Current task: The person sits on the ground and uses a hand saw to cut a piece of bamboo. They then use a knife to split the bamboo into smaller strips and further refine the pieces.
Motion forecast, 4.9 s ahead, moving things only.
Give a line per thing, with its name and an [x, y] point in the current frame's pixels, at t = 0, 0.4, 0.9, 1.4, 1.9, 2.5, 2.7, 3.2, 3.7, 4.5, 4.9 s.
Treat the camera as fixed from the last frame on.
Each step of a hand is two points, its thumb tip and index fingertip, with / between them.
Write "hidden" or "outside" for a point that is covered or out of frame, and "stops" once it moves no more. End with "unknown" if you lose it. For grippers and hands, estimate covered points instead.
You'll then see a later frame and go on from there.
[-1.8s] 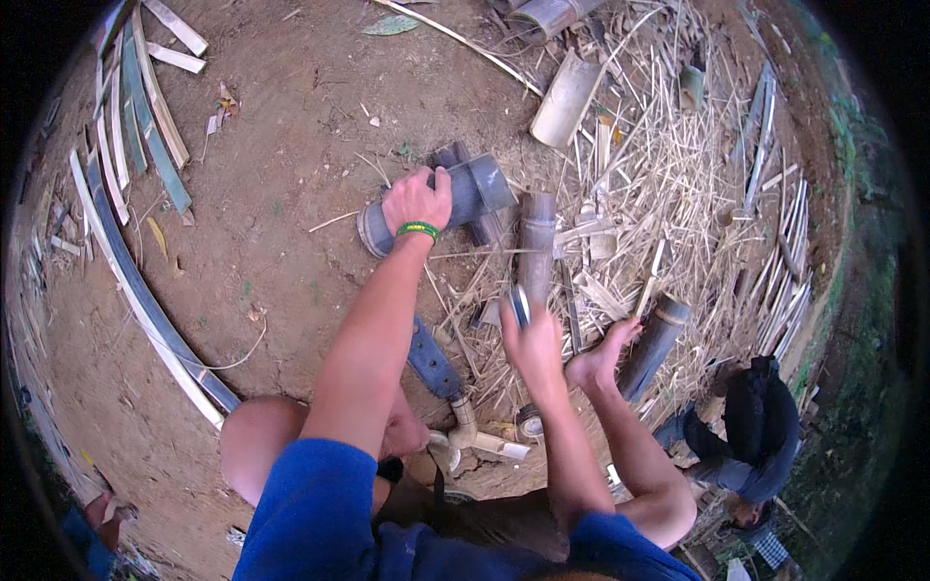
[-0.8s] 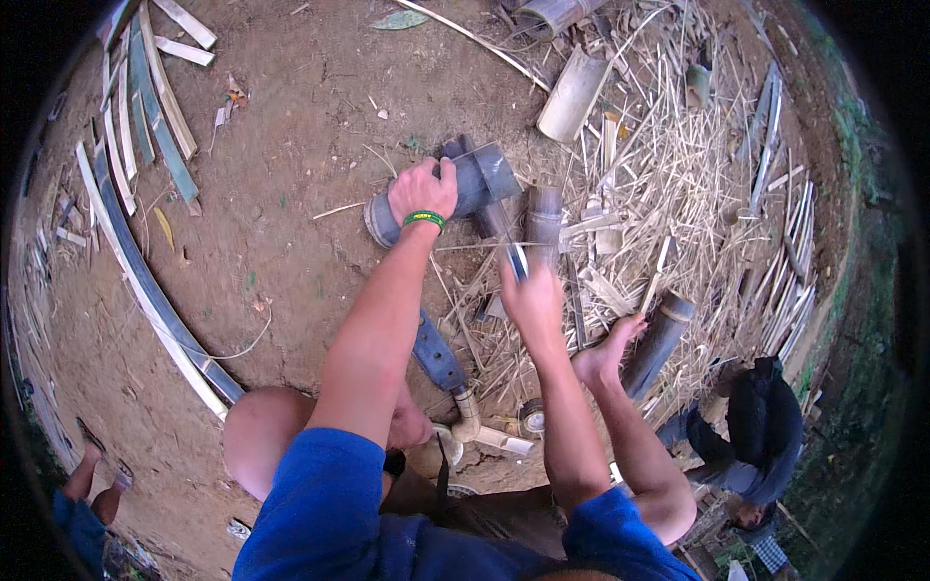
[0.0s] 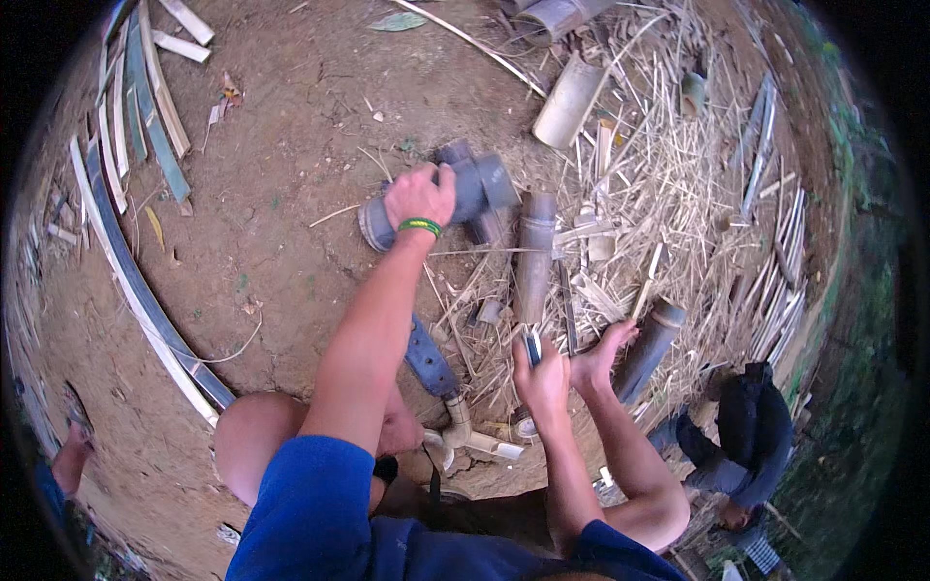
grey half-round bamboo section: [446, 198] [449, 202] [461, 189] [453, 188] [461, 199] [457, 205] [456, 201] [469, 217] [470, 265] [467, 208] [458, 177]
hand saw with black and white handle: [532, 346] [529, 337] [525, 258] [512, 238] [515, 261] [521, 262] [570, 281] [553, 285] [572, 275] [556, 279] [534, 297]
left hand: [449, 166]/[436, 175] [451, 171]/[438, 179] [455, 159]/[443, 168] [449, 157]/[435, 164] [468, 168]/[450, 176] [464, 176]/[447, 183] [467, 171]/[442, 173] [454, 168]/[436, 181] [474, 214]/[486, 203] [483, 236]/[456, 165] [472, 205]/[461, 144]
right hand: [513, 322]/[525, 322] [510, 303]/[523, 309] [514, 267]/[528, 277] [495, 231]/[509, 241] [500, 249]/[512, 257] [501, 263]/[511, 276] [549, 268]/[541, 288] [529, 281]/[533, 283] [535, 276]/[544, 274] [534, 271]/[543, 270] [517, 290]/[530, 279]

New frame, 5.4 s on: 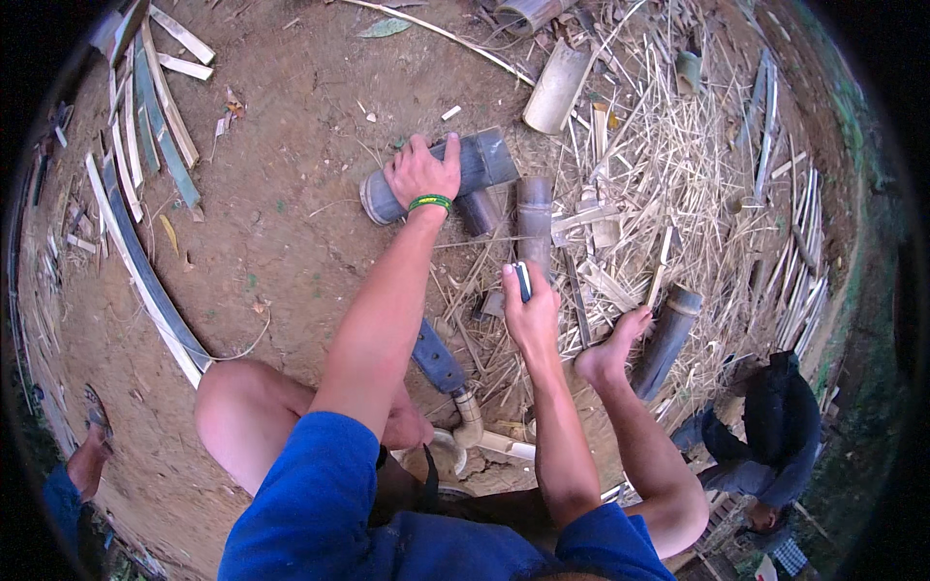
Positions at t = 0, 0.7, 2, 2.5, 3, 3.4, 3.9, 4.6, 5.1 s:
hand saw with black and white handle: [522, 280] [509, 239] [523, 261] [517, 261] [537, 340] [531, 289] [520, 269] [526, 278] [542, 297]
left hand: [453, 138]/[425, 145] [451, 144]/[427, 150] [454, 153]/[432, 159] [447, 149]/[428, 157] [448, 150]/[429, 156] [446, 151]/[429, 159] [441, 147]/[425, 156] [453, 153]/[435, 156] [459, 154]/[442, 157]
right hand: [505, 270]/[515, 265] [498, 241]/[513, 253] [510, 269]/[521, 270] [505, 260]/[516, 263] [520, 300]/[530, 296] [510, 282]/[519, 287] [511, 268]/[520, 266] [511, 266]/[516, 269] [527, 290]/[533, 292]

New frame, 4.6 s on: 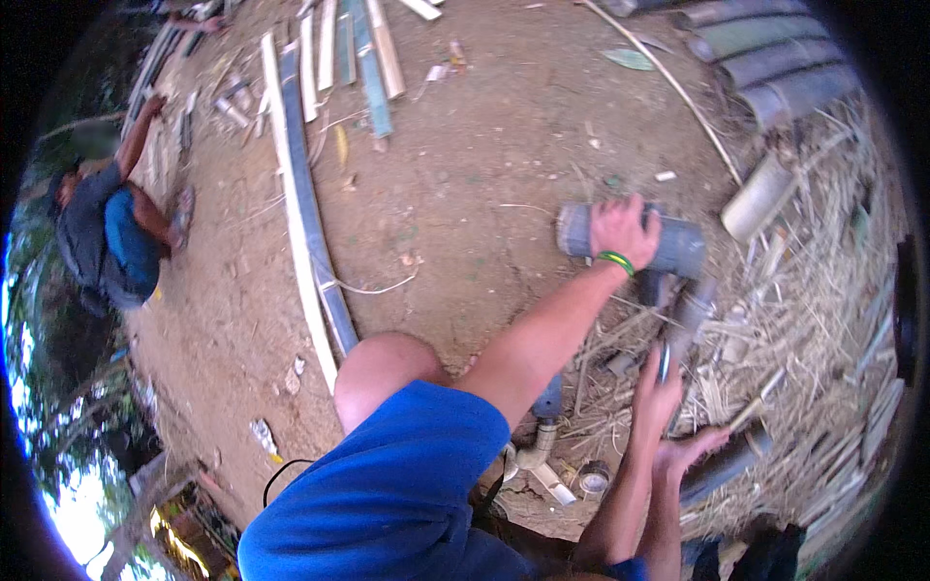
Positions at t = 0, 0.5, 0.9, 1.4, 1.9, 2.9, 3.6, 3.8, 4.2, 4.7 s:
grey half-round bamboo section: [631, 238] [641, 242] [643, 243] [633, 242] [637, 238] [623, 219] [655, 328] [620, 360] [504, 326] [562, 573]
hand saw with black and white handle: [664, 362] [666, 383] [676, 339] [661, 377] [640, 415] [680, 406] [670, 418] stops
short curved bamboo offcut: hidden hidden hidden hidden hidden [688, 222] [739, 272] [714, 308] [743, 431] hidden
left hand: [660, 217]/[641, 210] [664, 222]/[647, 215] [662, 219]/[646, 213] [656, 219]/[637, 212] [652, 209]/[634, 207] [666, 236]/[641, 177] [665, 359]/[670, 264] [651, 406]/[626, 299] [514, 352]/[492, 225] outside/[633, 532]
right hand: [658, 345]/[658, 348] [658, 372]/[660, 373] [664, 332]/[669, 339] [664, 331]/[668, 345] [630, 392]/[637, 395] [679, 389]/[682, 388] [777, 390]/[749, 361] [753, 480]/[734, 432] outside outside

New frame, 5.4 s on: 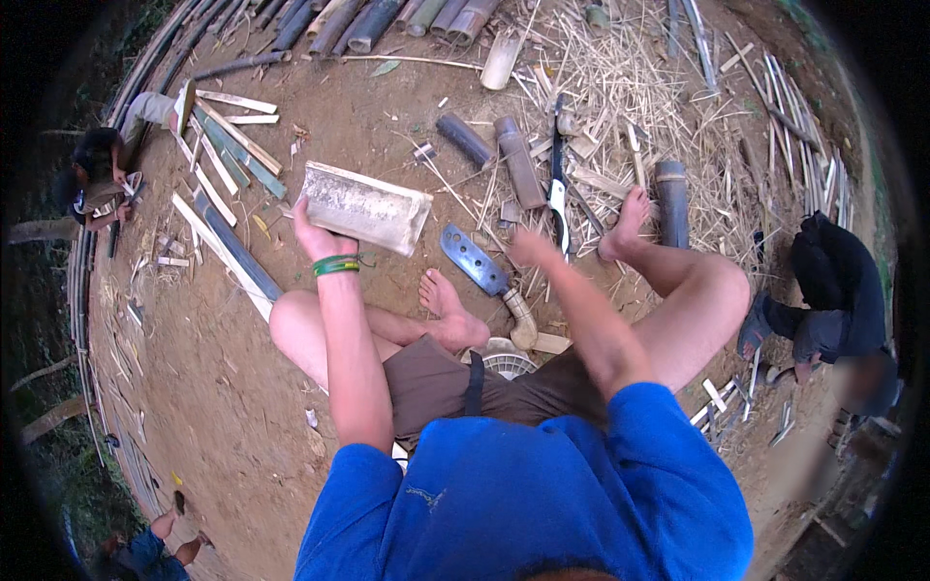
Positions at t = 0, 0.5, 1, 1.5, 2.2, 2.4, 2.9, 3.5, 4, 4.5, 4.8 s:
grey half-round bamboo section: [365, 208] [387, 199] [410, 223] [427, 218] [417, 222] [418, 220] [415, 221] [416, 220] [418, 218] [404, 217] [409, 217]
broad knife with bamboo handle: [484, 269] [468, 244] [457, 178] [444, 206] [436, 214] [437, 213] [432, 213] [429, 214] [434, 212] [442, 240] [461, 241]
left hand: [287, 205]/[301, 188] [373, 197]/[362, 177] [417, 226]/[393, 208] [434, 217]/[416, 206] [414, 218]/[409, 215] [415, 218]/[411, 214] [413, 219]/[409, 213] [414, 219]/[410, 214] [418, 211]/[407, 207] [491, 166]/[485, 123] [445, 134]/[424, 108]
right hand: [497, 253]/[504, 241] [497, 286]/[503, 279] [470, 242]/[485, 229] [456, 257]/[469, 252] [448, 263]/[464, 256] [449, 262]/[464, 255] [445, 268]/[459, 257] [443, 266]/[458, 260] [453, 266]/[466, 257] [457, 271]/[469, 257] [463, 269]/[477, 261]

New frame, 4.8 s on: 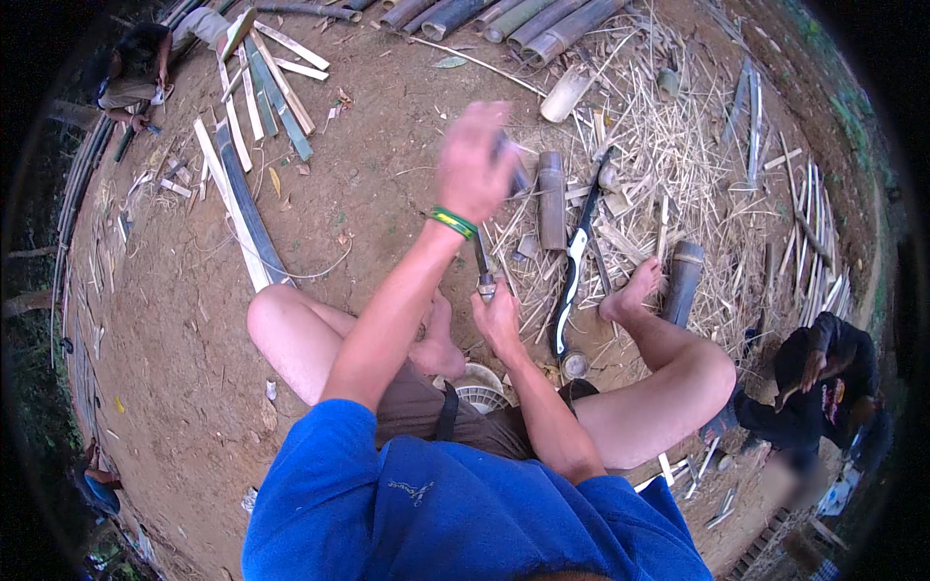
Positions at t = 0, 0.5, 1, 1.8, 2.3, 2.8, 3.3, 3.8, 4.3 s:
broad knife with bamboo handle: [482, 264] [478, 223] [484, 222] [472, 201] [473, 198] [483, 209] [472, 228] [459, 236] [454, 248]
brown bamboo tube: [552, 200] [552, 200] [552, 200] [552, 200] [552, 200] [552, 200] [552, 200] [552, 200] [537, 188]
left hand: [509, 157]/[496, 122] [444, 223]/[440, 219] [450, 218]/[447, 218] [450, 211]/[447, 208] [447, 209]/[444, 205] [451, 216]/[449, 210] [428, 225]/[427, 222] [415, 247]/[413, 248] [460, 298]/[445, 301]
right hand: [474, 293]/[490, 288] [474, 287]/[485, 291] [486, 283]/[495, 282] [488, 260]/[492, 259] [485, 262]/[490, 259] [486, 270]/[489, 267] [461, 292]/[467, 279] [455, 284]/[460, 284] [522, 231]/[554, 216]

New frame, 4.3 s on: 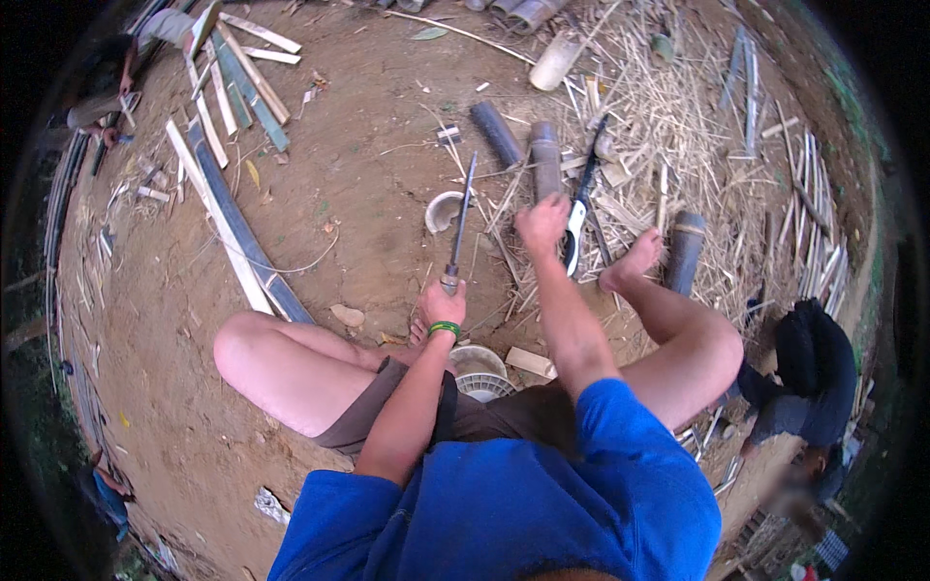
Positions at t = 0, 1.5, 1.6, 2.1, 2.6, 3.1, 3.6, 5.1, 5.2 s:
broad knife with bamboo handle: [461, 229] [462, 212] [446, 212] [442, 214] [427, 221] [412, 222] [437, 219] [452, 213] [453, 214]
brown bamboo tube: [546, 167] [538, 174] [538, 149] [569, 109] [566, 133] stops
thick dark bamboo tube: [683, 253] [683, 253] [683, 253] [683, 253] [683, 253] [693, 263] [714, 152] [589, 94] [591, 99]
left hand: [468, 282]/[452, 285] [424, 265]/[421, 260] [418, 266]/[415, 261] [421, 273]/[412, 271] [410, 268]/[393, 269] [385, 264]/[376, 256] [401, 259]/[393, 251] [441, 264]/[433, 260] [443, 266]/[434, 261]
right hand: [530, 210]/[563, 195] [530, 217]/[563, 182] [536, 214]/[568, 182] [548, 158]/[586, 142] [654, 255]/[676, 265] [657, 287]/[679, 299] [681, 198]/[718, 188] [570, 171]/[626, 137] [561, 172]/[613, 144]

